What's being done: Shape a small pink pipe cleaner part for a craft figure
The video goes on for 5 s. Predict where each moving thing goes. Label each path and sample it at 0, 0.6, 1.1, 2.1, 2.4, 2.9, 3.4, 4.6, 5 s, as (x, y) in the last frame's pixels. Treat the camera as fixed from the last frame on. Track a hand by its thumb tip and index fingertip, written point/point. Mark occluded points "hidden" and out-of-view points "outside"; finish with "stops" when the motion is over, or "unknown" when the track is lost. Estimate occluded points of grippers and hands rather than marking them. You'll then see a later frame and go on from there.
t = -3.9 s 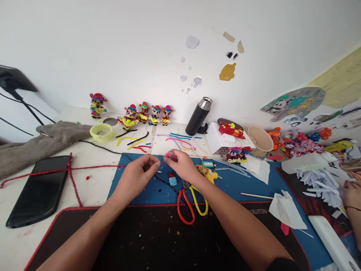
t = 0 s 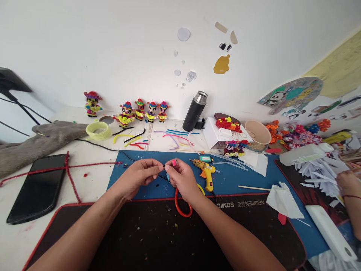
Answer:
right hand: (165, 165)/(167, 167) (165, 165)/(167, 168) (165, 166)/(167, 168) (164, 167)/(167, 169) (165, 167)/(166, 169) (165, 167)/(167, 170) (166, 166)/(168, 169) (155, 172)/(163, 185) (155, 173)/(164, 184)

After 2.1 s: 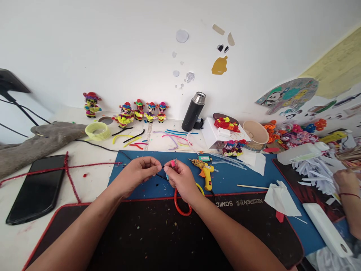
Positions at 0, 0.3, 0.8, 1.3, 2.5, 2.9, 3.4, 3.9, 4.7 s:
right hand: (164, 166)/(166, 168) (164, 166)/(166, 169) (165, 167)/(166, 169) (165, 166)/(167, 169) (154, 172)/(163, 184) (154, 173)/(163, 183) (153, 172)/(165, 182) (153, 171)/(164, 180) (164, 169)/(164, 179)

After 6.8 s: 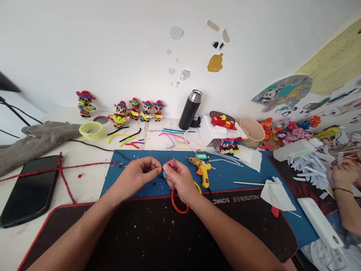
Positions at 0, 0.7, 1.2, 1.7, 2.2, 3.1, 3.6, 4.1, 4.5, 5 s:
left hand: (164, 167)/(161, 170) (163, 166)/(161, 169) (163, 168)/(160, 173) (163, 169)/(160, 174) (162, 171)/(160, 175) (157, 181)/(161, 184) (160, 181)/(161, 185) (159, 179)/(160, 181) (160, 168)/(159, 171) (160, 180)/(163, 182)
right hand: (164, 164)/(166, 170) (164, 165)/(167, 169) (163, 166)/(165, 170) (162, 167)/(165, 171) (162, 166)/(165, 171) (169, 166)/(172, 173) (168, 169)/(172, 174) stops

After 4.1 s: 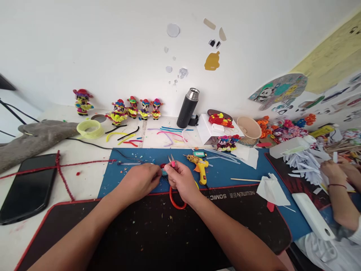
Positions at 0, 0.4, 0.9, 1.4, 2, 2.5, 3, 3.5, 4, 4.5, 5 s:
small pink pipe cleaner piece: (173, 164) (174, 164) (174, 165) (175, 165) (174, 159) (168, 158) (170, 161) stops
left hand: (157, 176)/(158, 178) (158, 165)/(157, 168) (158, 177)/(161, 180) (158, 178)/(162, 181) (157, 159)/(156, 164) (152, 157)/(153, 160) (156, 161)/(157, 163) (159, 162)/(159, 164) (153, 157)/(150, 156) (162, 162)/(160, 163) (162, 164)/(159, 168)
right hand: (165, 166)/(169, 171) (165, 165)/(170, 171) (167, 167)/(170, 173) (167, 166)/(170, 171) (166, 160)/(168, 166) (160, 158)/(163, 164) (162, 162)/(163, 166) stops

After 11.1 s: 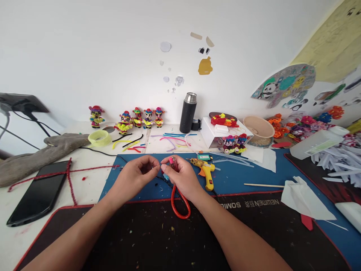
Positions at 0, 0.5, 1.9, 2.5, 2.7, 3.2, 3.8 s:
right hand: (161, 165)/(162, 165) (161, 166)/(163, 169) (163, 163)/(166, 167) (162, 164)/(165, 168) (161, 164)/(165, 168) (162, 162)/(165, 167) (166, 158)/(164, 171)

